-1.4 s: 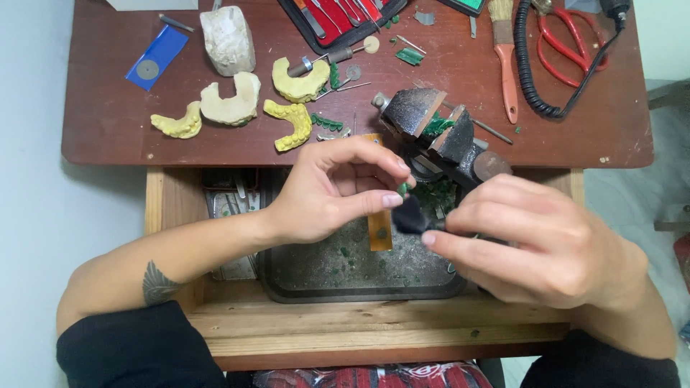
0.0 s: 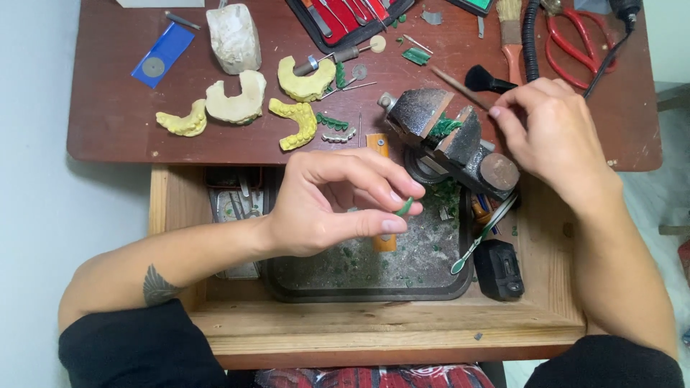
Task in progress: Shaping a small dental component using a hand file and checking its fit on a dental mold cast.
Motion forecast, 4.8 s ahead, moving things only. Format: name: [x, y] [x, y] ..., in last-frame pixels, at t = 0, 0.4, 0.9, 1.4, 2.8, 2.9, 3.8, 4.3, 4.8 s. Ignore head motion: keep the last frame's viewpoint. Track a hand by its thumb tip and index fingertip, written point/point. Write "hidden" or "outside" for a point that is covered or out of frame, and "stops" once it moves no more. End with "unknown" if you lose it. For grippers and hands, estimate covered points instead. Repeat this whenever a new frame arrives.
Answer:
small green wax dental piece: [404, 207] [401, 210] [403, 217] [404, 216] [408, 221] stops
thin metal hand file: [464, 89] [479, 185] [456, 214] [450, 221] [440, 215] [447, 218] [481, 210] [484, 217] [469, 229]
left hand: [399, 229]/[394, 210] [402, 236]/[395, 200] [400, 243]/[395, 194] [402, 242]/[395, 200] [409, 242]/[402, 203] [408, 240]/[404, 199] [410, 244]/[403, 202] [409, 243]/[402, 202] [414, 244]/[406, 207]
right hand: [497, 109]/[502, 112] [546, 197]/[549, 180] [517, 217]/[525, 206] [515, 231]/[518, 214] [501, 230]/[510, 214] [511, 229]/[517, 214] [542, 227]/[550, 209] [547, 222]/[550, 209] [532, 234]/[540, 223]

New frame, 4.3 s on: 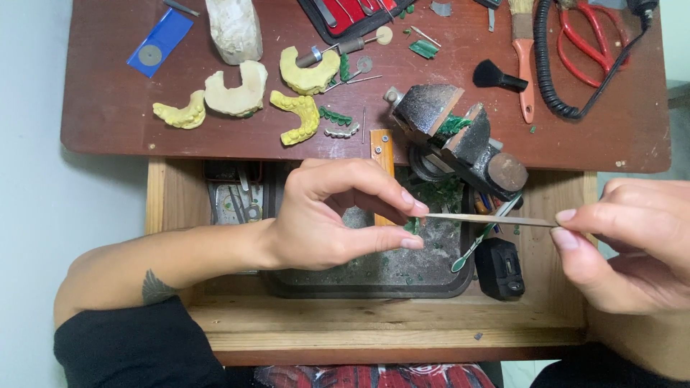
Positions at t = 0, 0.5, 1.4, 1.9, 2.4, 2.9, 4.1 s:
thin metal hand file: [492, 219] [476, 232] [468, 228] [500, 221] [466, 226] [467, 228] [484, 231]
right hand: [557, 226]/[561, 213] [542, 239]/[551, 228] [533, 241]/[541, 225] [568, 237]/[576, 218] [529, 242]/[538, 224] [530, 245]/[541, 227] [551, 240]/[556, 225]

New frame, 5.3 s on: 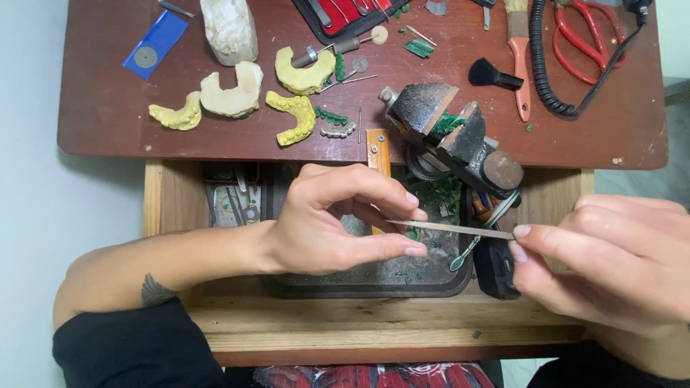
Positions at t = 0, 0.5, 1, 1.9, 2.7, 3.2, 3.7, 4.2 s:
small green wax dental piece: [413, 233] [412, 228] [411, 217] [414, 224] [409, 219] [406, 215] [398, 221] [397, 225]
thin metal hand file: [453, 228] [487, 221] [468, 223] [452, 221] [484, 218] [473, 227] [450, 228] [451, 231]
left hand: [415, 255]/[410, 204] [410, 253]/[406, 205] [405, 242]/[399, 204] [407, 244]/[404, 207] [407, 242]/[403, 217] [403, 234]/[390, 208] [407, 243]/[391, 217] [410, 246]/[390, 221]
right hand: [514, 244]/[523, 230] [550, 233]/[556, 217] [532, 237]/[544, 221] [516, 244]/[521, 219] [549, 232]/[563, 214] [543, 237]/[550, 222] [513, 236]/[522, 224] [514, 236]/[525, 221]

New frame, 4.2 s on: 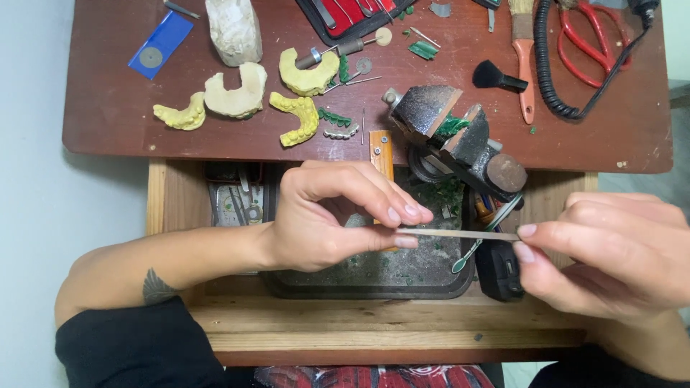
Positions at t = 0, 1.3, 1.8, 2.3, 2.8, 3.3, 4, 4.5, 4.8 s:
thin metal hand file: [455, 234] [448, 234] [482, 229] [458, 238] [453, 235] [498, 224] [487, 231] [473, 234] [478, 240]
left hand: [414, 248]/[394, 224] [406, 251]/[389, 223] [403, 254]/[386, 221] [404, 256]/[385, 218] [404, 256]/[386, 222] [401, 250]/[383, 219] [401, 239]/[387, 216] [401, 243]/[390, 215] [403, 249]/[388, 213]
right hand: [518, 239]/[529, 225] [512, 234]/[521, 225] [549, 239]/[558, 223] [520, 244]/[528, 228] [517, 239]/[526, 226] [559, 236]/[568, 219] [556, 239]/[563, 224] [540, 241]/[548, 228] [546, 243]/[552, 232]

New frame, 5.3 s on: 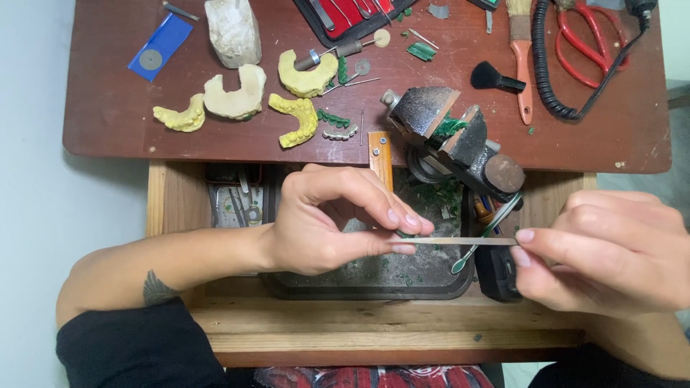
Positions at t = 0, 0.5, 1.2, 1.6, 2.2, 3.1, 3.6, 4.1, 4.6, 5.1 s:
thin metal hand file: [455, 240] [454, 245] [442, 241] [447, 240] [481, 234] [434, 238] [433, 238] [466, 237] [442, 237] [441, 238]
right hand: [512, 244]/[524, 232] [516, 246]/[525, 234] [502, 242]/[514, 234] [509, 243]/[518, 234] [548, 242]/[555, 225] [494, 236]/[505, 232] [493, 239]/[507, 229] [533, 242]/[541, 227] [502, 238]/[513, 230] [501, 236]/[511, 233]

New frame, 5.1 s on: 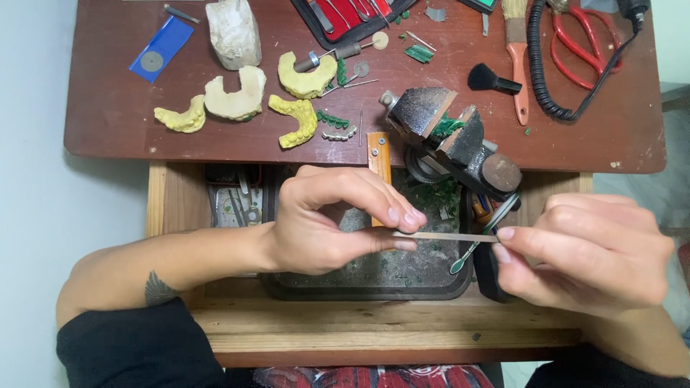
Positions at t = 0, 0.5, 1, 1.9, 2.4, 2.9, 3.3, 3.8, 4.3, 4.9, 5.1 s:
thin metal hand file: [439, 236] [434, 238] [482, 230] [484, 231] [471, 228] [447, 230] [473, 235] [465, 228] [466, 230] [474, 228] [454, 230]
right hand: [498, 233]/[507, 231] [491, 232]/[502, 230] [546, 241]/[551, 226] [544, 239]/[551, 224] [531, 216]/[536, 207] [503, 226]/[516, 215] [531, 224]/[537, 213] [523, 212]/[530, 203] [523, 216]/[530, 207] [530, 211]/[537, 203] [512, 219]/[520, 207]

